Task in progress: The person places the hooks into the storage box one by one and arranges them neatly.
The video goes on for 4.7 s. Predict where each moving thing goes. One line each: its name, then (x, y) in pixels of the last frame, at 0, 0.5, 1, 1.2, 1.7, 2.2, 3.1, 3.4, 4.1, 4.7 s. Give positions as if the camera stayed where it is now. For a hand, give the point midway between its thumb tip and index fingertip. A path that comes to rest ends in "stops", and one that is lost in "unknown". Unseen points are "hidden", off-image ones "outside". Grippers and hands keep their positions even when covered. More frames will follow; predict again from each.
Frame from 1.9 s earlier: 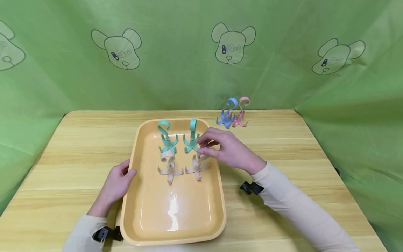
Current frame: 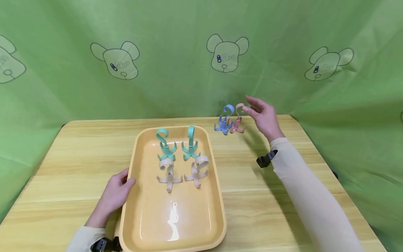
pink four-prong hook: (238, 120) (238, 120) (238, 120) (239, 120) (245, 119) (253, 122) (249, 131) (247, 135) (246, 143) (245, 155)
right hand: (254, 102) (252, 104) (251, 106) (253, 106) (259, 103) (267, 105) (266, 114) (264, 119) (263, 126) (264, 138)

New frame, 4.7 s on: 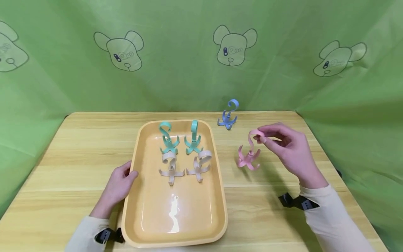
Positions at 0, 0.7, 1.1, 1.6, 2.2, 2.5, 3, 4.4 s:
pink four-prong hook: (251, 152) (246, 164) (238, 174) (220, 183) (192, 193) (182, 196) (173, 201) (173, 200)
right hand: (270, 135) (263, 153) (255, 163) (235, 173) (199, 184) (187, 187) (180, 191) (197, 179)

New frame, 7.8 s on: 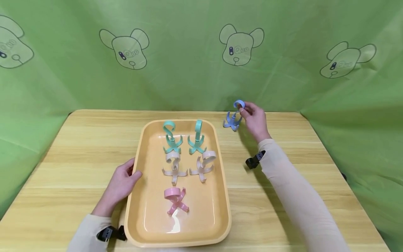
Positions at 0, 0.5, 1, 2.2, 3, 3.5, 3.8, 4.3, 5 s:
blue four-prong hook: (234, 117) (236, 118) (237, 120) (242, 132) (245, 138) (243, 148) (240, 154) (230, 169) (213, 185)
right hand: (249, 107) (251, 106) (252, 107) (260, 119) (263, 125) (264, 134) (262, 142) (251, 161) (227, 177)

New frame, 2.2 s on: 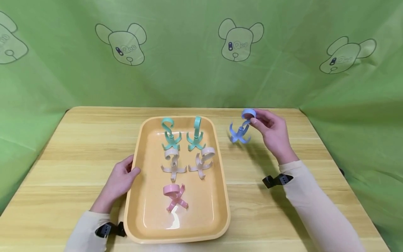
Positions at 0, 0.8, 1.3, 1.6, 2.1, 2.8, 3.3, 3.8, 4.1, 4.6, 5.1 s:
blue four-prong hook: (242, 129) (244, 135) (242, 145) (239, 152) (229, 167) (212, 183) (206, 188) stops
right hand: (259, 115) (263, 122) (263, 131) (261, 139) (250, 159) (227, 174) (219, 179) (219, 181) stops

